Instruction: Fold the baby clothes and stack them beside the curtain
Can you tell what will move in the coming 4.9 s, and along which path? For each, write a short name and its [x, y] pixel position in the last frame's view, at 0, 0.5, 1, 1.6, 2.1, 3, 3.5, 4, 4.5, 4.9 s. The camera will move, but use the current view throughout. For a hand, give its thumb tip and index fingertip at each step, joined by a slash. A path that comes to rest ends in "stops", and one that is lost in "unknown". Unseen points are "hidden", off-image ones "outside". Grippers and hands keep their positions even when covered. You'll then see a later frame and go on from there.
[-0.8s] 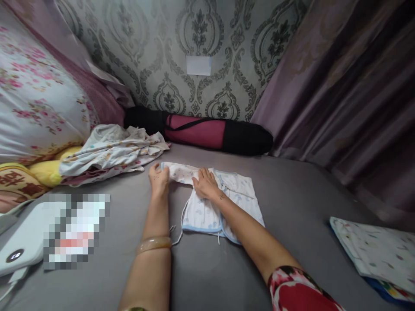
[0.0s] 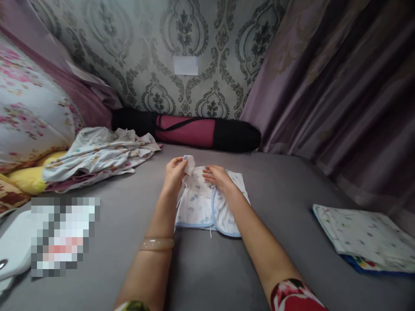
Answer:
left hand: [190, 159]/[186, 159] [189, 162]/[189, 159] [194, 183]/[197, 170] [193, 181]/[193, 169] [185, 178]/[185, 168] [183, 178]/[185, 168] [187, 178]/[188, 168] [195, 177]/[198, 168] unknown
right hand: [208, 168]/[203, 166] [217, 165]/[210, 169] [224, 176]/[224, 171] [209, 180]/[211, 172] [206, 179]/[210, 170] [187, 177]/[191, 170] [202, 178]/[206, 170] [207, 177]/[210, 170] [212, 179]/[216, 172] [216, 178]/[226, 171]

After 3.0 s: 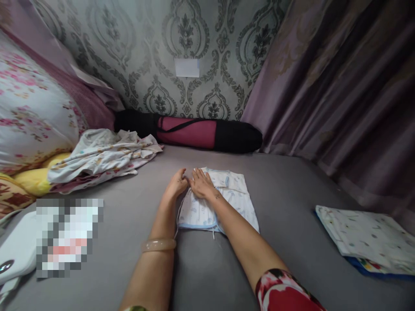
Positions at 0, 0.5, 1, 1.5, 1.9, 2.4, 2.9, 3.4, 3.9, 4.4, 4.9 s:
white baby shirt with blue trim: [217, 200] [215, 201] [216, 201] [216, 201] [216, 200] [216, 200] [217, 199] [218, 200] [222, 207] stops
left hand: [186, 179]/[187, 169] [189, 179]/[190, 169] [197, 178]/[199, 169] unknown
right hand: [189, 178]/[193, 171] [204, 179]/[208, 171] [209, 178]/[212, 171] [214, 180]/[218, 173] [218, 179]/[228, 172] [220, 180]/[226, 175] [223, 186]/[227, 176] [217, 219]/[218, 201] [239, 249]/[228, 233] [254, 238]/[249, 231] [257, 243]/[258, 241]

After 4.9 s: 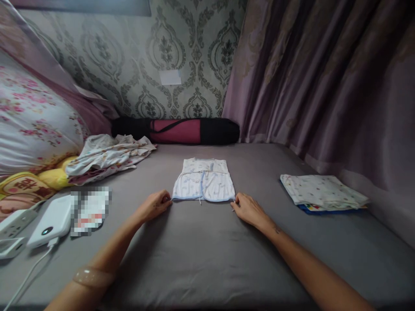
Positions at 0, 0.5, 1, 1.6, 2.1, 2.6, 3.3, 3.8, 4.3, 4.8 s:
white baby shirt with blue trim: [204, 181] [204, 180] [204, 180] [204, 180] [204, 179] [204, 177] [205, 167] stops
left hand: [172, 201]/[169, 202] [153, 192]/[153, 192] [185, 169]/[185, 165] [175, 199]/[180, 197] [177, 193]/[180, 195] [178, 189]/[180, 188] [184, 159]/[185, 161] [185, 159]/[187, 159] [185, 158]/[182, 160] [203, 166]/[204, 161]
right hand: [233, 203]/[235, 203] [245, 200]/[243, 202] [242, 200]/[241, 202] [232, 200]/[227, 199] [237, 197]/[226, 195] [231, 190]/[226, 191] [226, 162]/[223, 160] [224, 161]/[223, 161] [228, 161]/[228, 161] [204, 167]/[202, 160]

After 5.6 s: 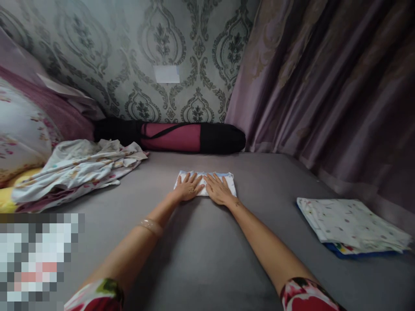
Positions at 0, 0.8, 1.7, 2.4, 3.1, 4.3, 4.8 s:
left hand: [204, 185]/[202, 176] [204, 181]/[204, 173] [192, 181]/[192, 176] [193, 183]/[191, 176] [192, 183]/[191, 176] [181, 179]/[184, 173] [180, 179]/[184, 173]
right hand: [207, 185]/[204, 176] [206, 182]/[204, 174] [196, 184]/[196, 176] [201, 184]/[203, 176] [211, 182]/[214, 174] [217, 181]/[220, 174] [202, 181]/[204, 174]

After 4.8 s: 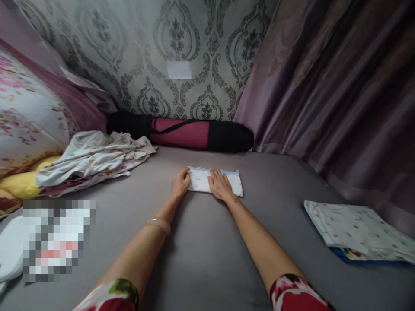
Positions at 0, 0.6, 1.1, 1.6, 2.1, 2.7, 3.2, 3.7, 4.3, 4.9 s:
white baby shirt with blue trim: [210, 181] [211, 182] [212, 182] [213, 182] [213, 182] [213, 182] [211, 182] [211, 182] [214, 180] [219, 184]
left hand: [187, 175]/[191, 169] [185, 175]/[191, 169] [184, 174]/[189, 168] [182, 172]/[187, 166] [182, 167]/[189, 167] [196, 176]/[195, 170] [194, 172]/[196, 170] unknown
right hand: [209, 178]/[211, 172] [200, 179]/[203, 171] [194, 176]/[198, 168] [190, 175]/[194, 167] [186, 179]/[187, 169] [229, 178]/[229, 172] [230, 176]/[228, 173] [229, 175]/[227, 170] [237, 178]/[232, 176] [248, 181]/[241, 178]

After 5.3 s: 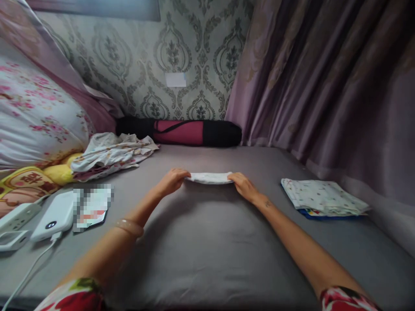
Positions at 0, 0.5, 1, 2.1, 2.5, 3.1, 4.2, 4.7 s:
left hand: [183, 178]/[192, 177] [178, 195]/[191, 191] [205, 183]/[207, 175] [202, 182]/[201, 175] [201, 182]/[200, 176] [193, 181]/[192, 175] [187, 178]/[191, 174] [183, 176]/[188, 172]
right hand: [235, 180]/[225, 179] [239, 195]/[226, 191] [208, 183]/[207, 174] [212, 183]/[213, 175] [213, 182]/[214, 175] [222, 182]/[224, 175] [207, 180]/[209, 173] [201, 182]/[203, 174]

